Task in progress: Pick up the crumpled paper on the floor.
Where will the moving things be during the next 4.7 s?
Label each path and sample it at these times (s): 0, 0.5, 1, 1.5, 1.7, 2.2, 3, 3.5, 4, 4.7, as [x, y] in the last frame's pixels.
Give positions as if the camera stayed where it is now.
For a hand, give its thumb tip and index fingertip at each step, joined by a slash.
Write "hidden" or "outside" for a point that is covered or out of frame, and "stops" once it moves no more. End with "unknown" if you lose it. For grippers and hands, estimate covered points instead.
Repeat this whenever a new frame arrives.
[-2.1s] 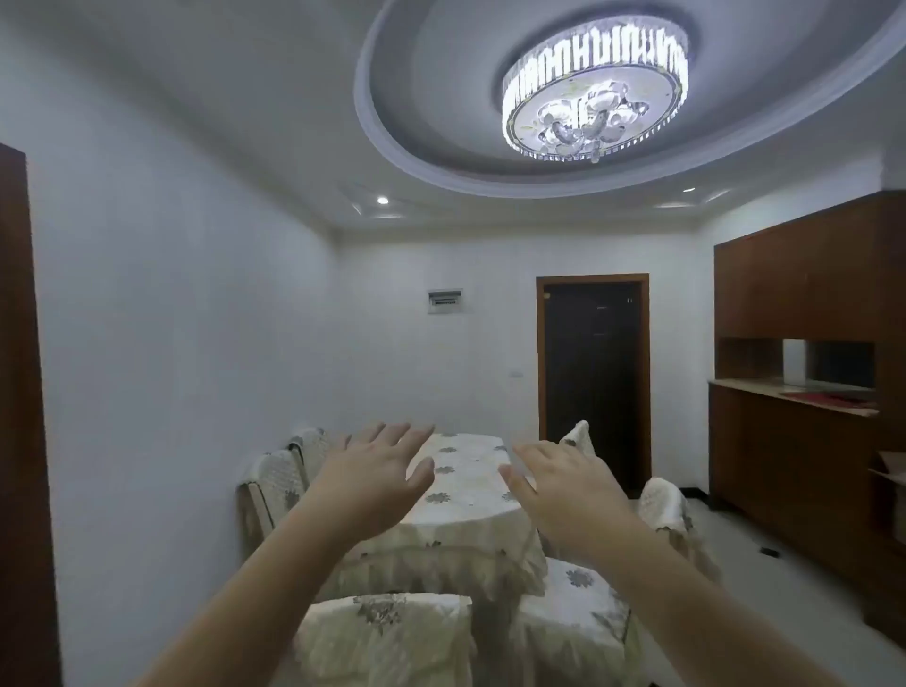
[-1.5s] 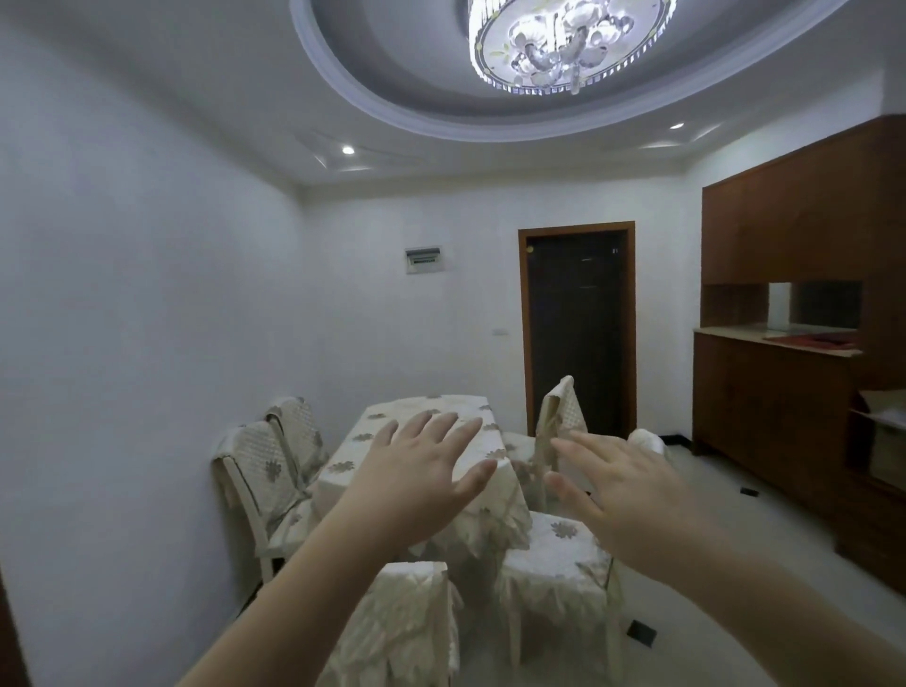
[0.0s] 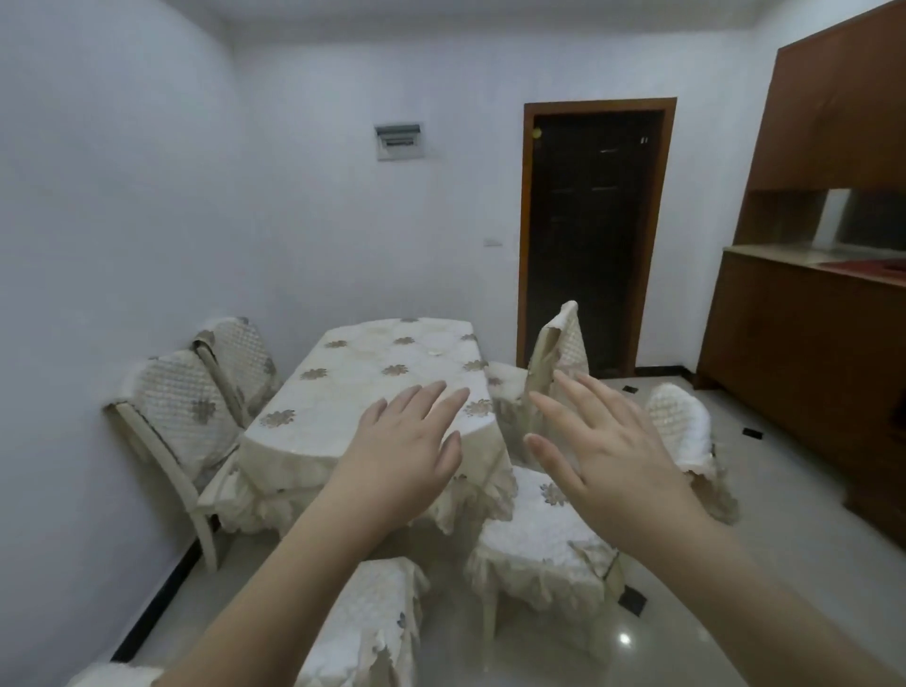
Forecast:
large crumpled white paper: hidden hidden hidden [426, 390] [426, 390] hidden hidden hidden [487, 385] [637, 412]
left hand: [457, 425]/[466, 379] [514, 404]/[500, 386] [476, 378]/[458, 359] [432, 372]/[418, 354] [436, 376]/[423, 362] [445, 390]/[434, 375] [426, 420]/[421, 411] [421, 430]/[429, 423] [483, 380]/[491, 376] [634, 409]/[646, 406]
right hand: [531, 428]/[530, 374] [583, 385]/[571, 364] [504, 367]/[497, 349] [458, 351]/[456, 337] [461, 352]/[458, 341] [466, 352]/[462, 348] [441, 383]/[442, 382] [444, 386]/[448, 385] [498, 373]/[510, 368] [662, 418]/[690, 405]

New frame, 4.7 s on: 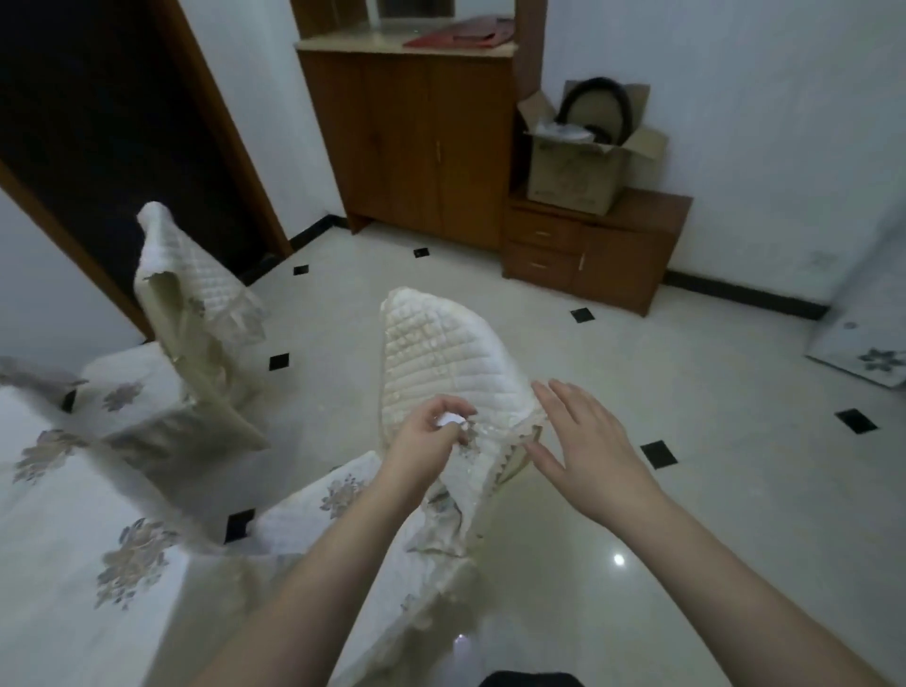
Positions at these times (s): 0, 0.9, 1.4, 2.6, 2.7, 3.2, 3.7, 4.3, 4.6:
large crumpled white paper: [453, 422] [581, 286] [615, 250] [493, 181] [477, 181] [416, 170] [335, 209] [239, 225] [203, 230]
left hand: [455, 430]/[475, 417] [597, 274]/[596, 251] [635, 244]/[606, 219] [493, 160]/[501, 160] [479, 160]/[487, 161] [415, 145]/[423, 147] [325, 182]/[333, 179] [222, 195]/[227, 190] [181, 197]/[183, 195]
right hand: [526, 435]/[538, 375] [652, 307]/[667, 276] [693, 240]/[695, 225] [538, 156]/[531, 151] [524, 151]/[516, 151] [453, 137]/[440, 136] [364, 156]/[340, 168] [247, 184]/[221, 185] [200, 185]/[170, 193]

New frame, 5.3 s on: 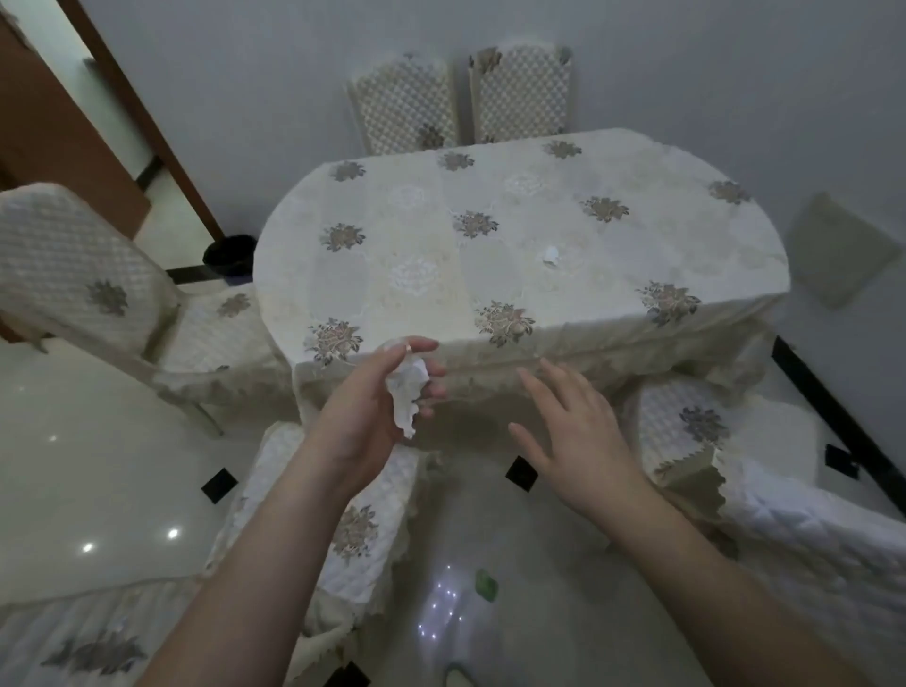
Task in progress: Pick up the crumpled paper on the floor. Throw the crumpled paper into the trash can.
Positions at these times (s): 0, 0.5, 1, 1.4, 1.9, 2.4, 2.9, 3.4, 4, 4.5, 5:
large crumpled white paper: [406, 388] [432, 413] [443, 510] [449, 550] [445, 552] [447, 513] [414, 431] [428, 335] [534, 153] [508, 176] [494, 159]
green wrapper: [486, 585] [486, 585] [486, 585] [486, 585] [496, 560] [512, 524] [549, 390] [638, 317] [673, 174] [605, 180] [562, 195]
left hand: [407, 347]/[438, 349] [428, 387]/[446, 385] [438, 495]/[449, 490] [445, 537]/[456, 533] [445, 539]/[453, 537] [443, 498]/[456, 493] [416, 410]/[423, 403] [431, 304]/[449, 301] [546, 124]/[561, 128] [518, 154]/[526, 159] [503, 142]/[512, 146]
right hand: [512, 422]/[522, 368] [487, 423]/[491, 387] [473, 520]/[472, 497] [470, 584]/[471, 552] [495, 588]/[488, 577] [508, 532]/[502, 524] [531, 380]/[526, 382] [608, 304]/[602, 300] [646, 163]/[643, 161] [583, 173]/[585, 171] [535, 198]/[550, 184]

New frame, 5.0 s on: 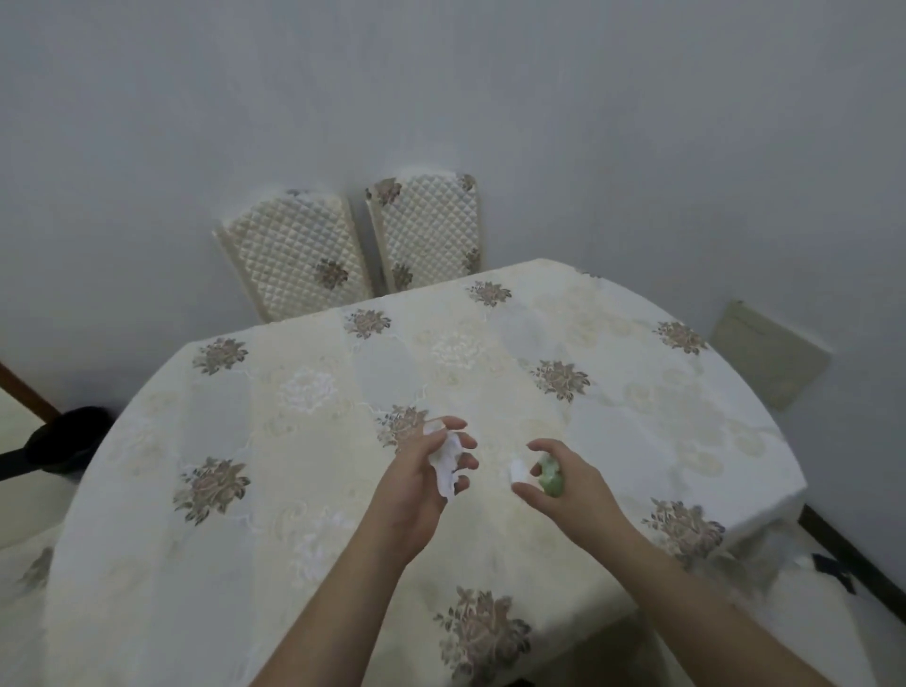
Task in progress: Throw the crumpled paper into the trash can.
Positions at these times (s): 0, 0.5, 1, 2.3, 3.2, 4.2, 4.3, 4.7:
large crumpled white paper: [444, 458] [462, 433] [467, 432] [536, 477] hidden hidden hidden hidden
green wrapper: [551, 475] [533, 456] [522, 471] [667, 518] hidden hidden hidden hidden
small crumpled white paper: [520, 472] hidden hidden [668, 485] hidden hidden hidden hidden
left hand: [455, 433]/[469, 427] [468, 411]/[478, 412] [471, 412]/[478, 413] [546, 450]/[560, 447] unknown
right hand: [512, 482]/[525, 447] [512, 464]/[515, 441] [509, 485]/[522, 462] [631, 470]/[636, 476] unknown

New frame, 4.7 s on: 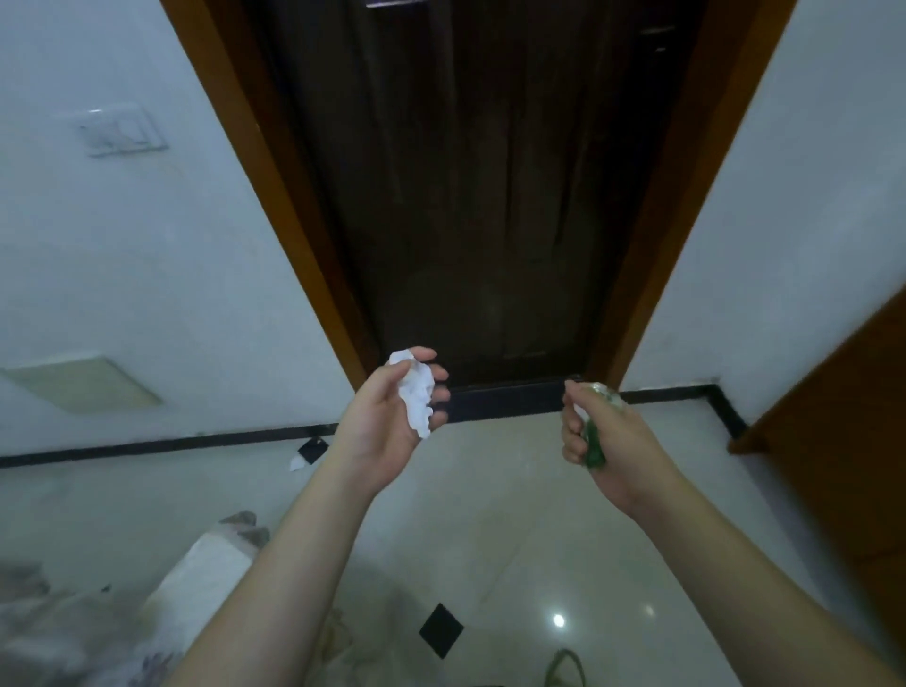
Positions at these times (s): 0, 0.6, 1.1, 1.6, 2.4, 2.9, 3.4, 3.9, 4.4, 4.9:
large crumpled white paper: [415, 391] [205, 363] [70, 367] [94, 331] [68, 361] [129, 417] [195, 460] [219, 479] [182, 459] [42, 434]
green wrapper: [595, 429] [386, 333] [247, 299] [207, 263] [128, 300] [173, 364] [266, 451] [258, 442] [249, 433] [139, 383]
small crumpled white paper: [297, 462] [297, 462] [297, 462] [297, 462] [297, 462] [297, 462] [297, 462] [291, 470] [241, 440] [120, 384]
left hand: [418, 364]/[438, 360] [191, 339]/[211, 329] [51, 341]/[70, 339] [76, 319]/[88, 310] [57, 352]/[69, 345] [120, 412]/[126, 408] [191, 455]/[196, 451] [213, 475]/[219, 471] [175, 456]/[179, 450] [30, 435]/[32, 424]
right hand: [559, 388]/[566, 407] [348, 318]/[357, 328] [208, 296]/[217, 300] [174, 265]/[182, 266] [105, 307]/[108, 307] [162, 376]/[168, 373] [264, 457]/[254, 454] [296, 467]/[292, 463] [241, 445]/[251, 442] [125, 395]/[123, 393]

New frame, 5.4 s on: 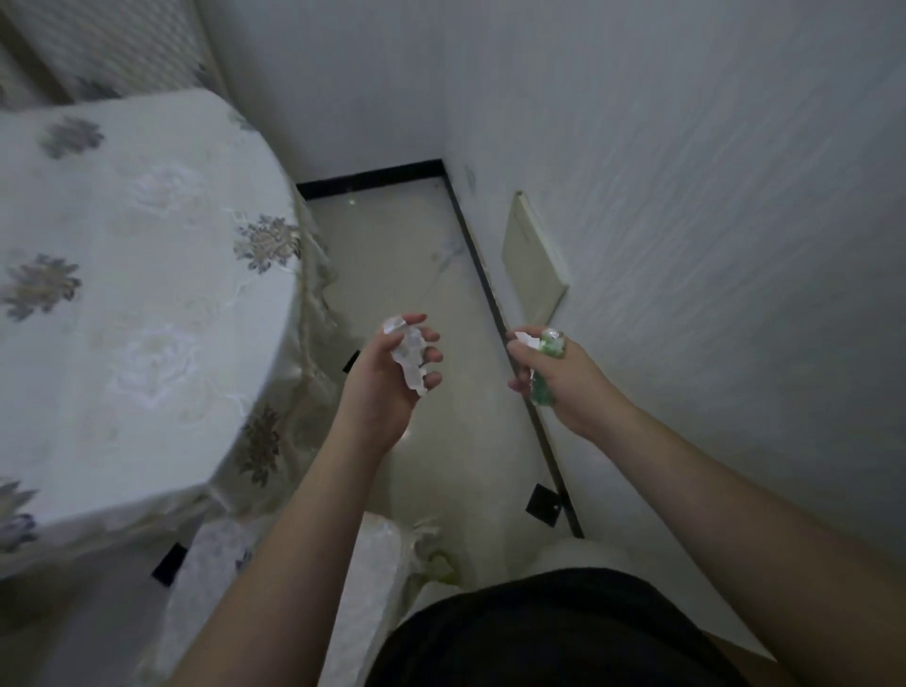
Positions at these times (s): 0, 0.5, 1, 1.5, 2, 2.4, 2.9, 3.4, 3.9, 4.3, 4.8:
large crumpled white paper: [408, 354] [463, 230] [410, 169] [348, 86] [390, 46] [371, 22] [395, 29] [415, 135] hidden hidden hidden
green wrapper: [546, 367] [612, 250] [556, 174] [483, 89] [483, 59] [462, 30] [461, 19] [461, 94] [456, 184] [461, 210] [459, 206]
small crumpled white paper: [528, 340] [605, 217] [547, 144] [472, 62] [478, 33] [457, 6] outside [458, 82] [453, 176] [457, 204] [455, 200]
left hand: [411, 336]/[427, 323] [467, 204]/[484, 200] [412, 146]/[426, 144] [353, 67]/[367, 66] [393, 29]/[405, 38] [375, 8]/[386, 14] [401, 18]/[411, 28] [417, 134]/[421, 132] [425, 228]/[430, 214] [448, 262]/[451, 237] [430, 256]/[431, 253]
right hand: [508, 348]/[506, 339] [573, 232]/[589, 222] [523, 155]/[538, 151] [455, 80]/[466, 74] [466, 46]/[465, 42] [450, 18]/[445, 15] [453, 10]/[447, 6] [455, 92]/[449, 83] [450, 180]/[447, 177] [454, 207]/[452, 206] [452, 205]/[449, 202]

